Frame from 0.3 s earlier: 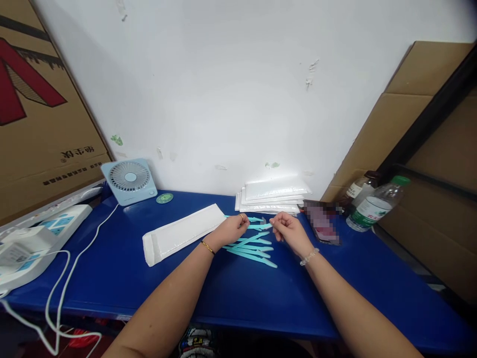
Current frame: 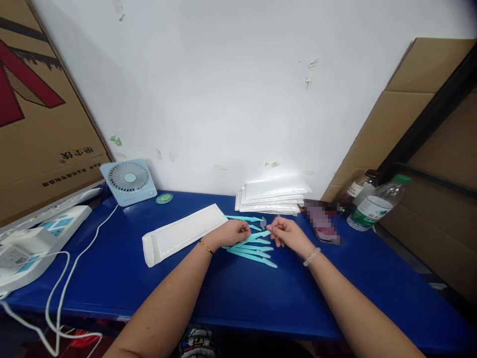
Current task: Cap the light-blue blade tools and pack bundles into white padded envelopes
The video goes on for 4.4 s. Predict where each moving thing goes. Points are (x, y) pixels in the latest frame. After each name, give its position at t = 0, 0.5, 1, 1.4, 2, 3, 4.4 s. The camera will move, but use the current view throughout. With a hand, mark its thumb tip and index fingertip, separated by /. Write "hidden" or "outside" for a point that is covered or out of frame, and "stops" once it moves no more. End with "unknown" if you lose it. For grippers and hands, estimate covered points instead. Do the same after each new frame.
light-blue blade tool: (244, 219) (244, 219) (244, 219) (250, 218) (251, 224) (253, 218) (251, 229)
left hand: (250, 233)/(249, 237) (240, 227)/(239, 228) (246, 226)/(244, 226) (245, 225)/(245, 218) (240, 220)/(240, 223) (242, 214)/(239, 221) (242, 217)/(242, 215)
right hand: (268, 225)/(273, 231) (269, 225)/(267, 226) (268, 227)/(265, 229) (277, 222)/(272, 220) (275, 224)/(273, 226) (276, 217)/(274, 214) (279, 217)/(277, 214)

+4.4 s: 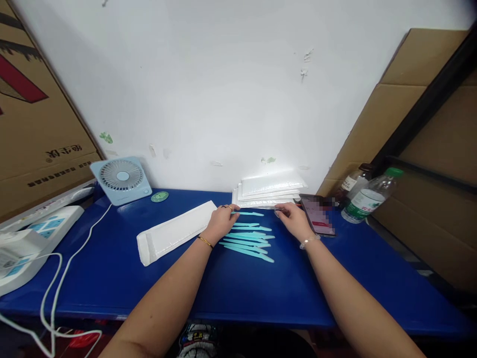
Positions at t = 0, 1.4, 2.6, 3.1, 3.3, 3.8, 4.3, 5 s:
white padded envelope: (179, 232) (179, 232) (179, 232) (179, 232) (179, 232) (179, 232) (181, 234) (235, 214)
bundle of light-blue blade tools: (247, 242) (247, 242) (254, 234) (263, 223) (261, 221) (257, 245) (271, 226) (281, 225)
left hand: (239, 214)/(239, 212) (243, 215)/(242, 221) (246, 241)/(247, 233) (262, 231)/(259, 227) (269, 227)/(265, 228) (279, 265)/(266, 255) (197, 220)/(192, 211) (218, 203)/(192, 184)
right hand: (276, 213)/(274, 209) (274, 209)/(273, 212) (259, 242)/(254, 231) (264, 226)/(259, 209) (259, 200)/(251, 201) (252, 239)/(245, 238) (259, 217)/(260, 217) (265, 216)/(273, 218)

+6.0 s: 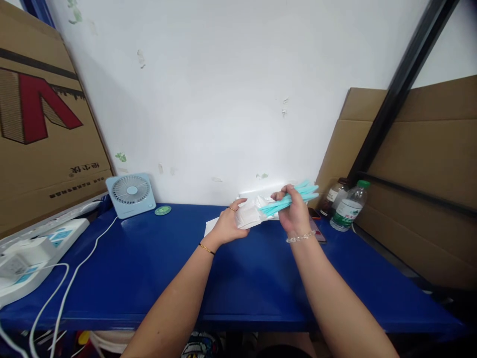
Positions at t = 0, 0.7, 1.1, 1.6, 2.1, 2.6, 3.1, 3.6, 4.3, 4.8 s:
white padded envelope: (237, 218) (223, 241) (222, 242) (236, 232) (237, 226) (240, 227) (235, 227) (235, 230) (244, 217) (241, 217)
bundle of light-blue blade tools: (289, 199) (288, 214) (285, 218) (286, 211) (287, 195) (281, 196) (280, 199) (281, 203) (272, 195) (259, 176)
left hand: (248, 231)/(247, 200) (250, 240)/(251, 219) (250, 242)/(248, 237) (261, 223)/(254, 223) (258, 217)/(252, 217) (257, 214)/(249, 214) (255, 211)/(250, 213) (259, 218)/(253, 218) (256, 225)/(251, 197) (248, 215)/(247, 197)
right hand: (287, 185)/(284, 191) (286, 205)/(287, 211) (285, 207)/(284, 214) (282, 202)/(280, 210) (282, 185)/(279, 194) (268, 192)/(268, 202) (275, 189)/(272, 201) (270, 197)/(270, 209) (255, 196)/(255, 198) (242, 171)/(241, 173)

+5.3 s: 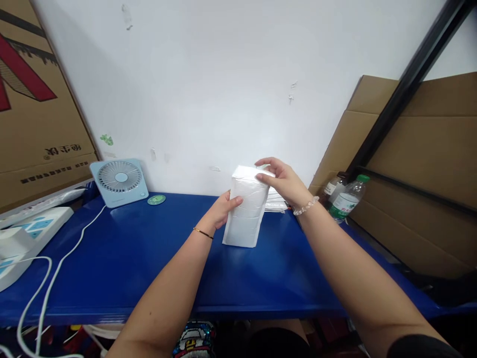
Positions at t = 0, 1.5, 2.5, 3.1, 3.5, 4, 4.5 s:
white padded envelope: (247, 207) (198, 201) (209, 198) stops
white padded envelope: hidden (266, 188) (226, 206) (182, 187) (200, 180) (173, 227) (172, 227)
bundle of light-blue blade tools: hidden hidden hidden (236, 222) (227, 225) (254, 239) (254, 239)
left hand: (241, 198)/(248, 192) (206, 206)/(208, 200) (213, 188)/(209, 184) (174, 171)/(182, 163) (213, 195)/(200, 167) (221, 219)/(218, 207) (242, 231)/(239, 231)
right hand: (258, 177)/(255, 171) (265, 197)/(258, 185) (241, 236)/(244, 208) (240, 229)/(237, 218) (241, 229)/(237, 219) (262, 222)/(255, 217) (258, 230)/(257, 229)

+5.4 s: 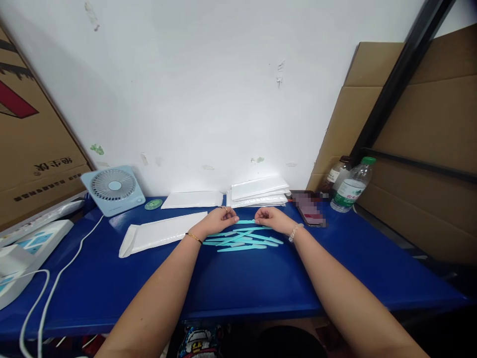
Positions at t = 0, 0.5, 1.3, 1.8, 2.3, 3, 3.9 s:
left hand: (240, 222)/(236, 223) (238, 224)/(236, 222) (240, 219)/(240, 223) (239, 220)/(237, 220) (240, 221)/(237, 225) (222, 232)/(220, 230) (238, 211)/(237, 214)
right hand: (255, 222)/(256, 222) (262, 223)/(264, 221) (261, 222)/(262, 222) (256, 232)/(253, 229) (262, 221)/(260, 222) (255, 221)/(253, 222) (261, 212)/(264, 217)

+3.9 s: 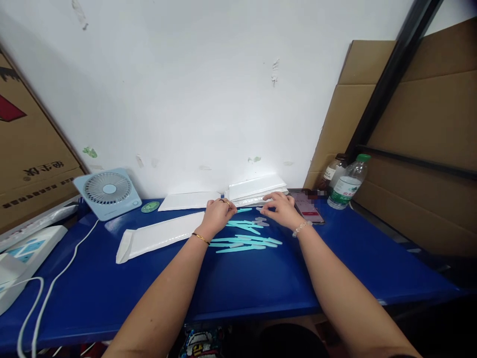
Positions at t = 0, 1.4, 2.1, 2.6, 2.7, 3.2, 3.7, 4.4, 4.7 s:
left hand: (236, 211)/(235, 215) (236, 217)/(233, 225) (233, 239)/(230, 238) (236, 215)/(232, 218) (236, 214)/(233, 216) (242, 220)/(238, 221) (235, 216)/(233, 219) (232, 233)/(232, 232) (233, 219)/(232, 218)
right hand: (259, 212)/(262, 216) (263, 216)/(263, 217) (262, 223)/(262, 225) (257, 215)/(259, 220) (260, 213)/(262, 216) (267, 242)/(266, 240) (266, 219)/(267, 219) (247, 230)/(250, 233) (262, 215)/(264, 218)

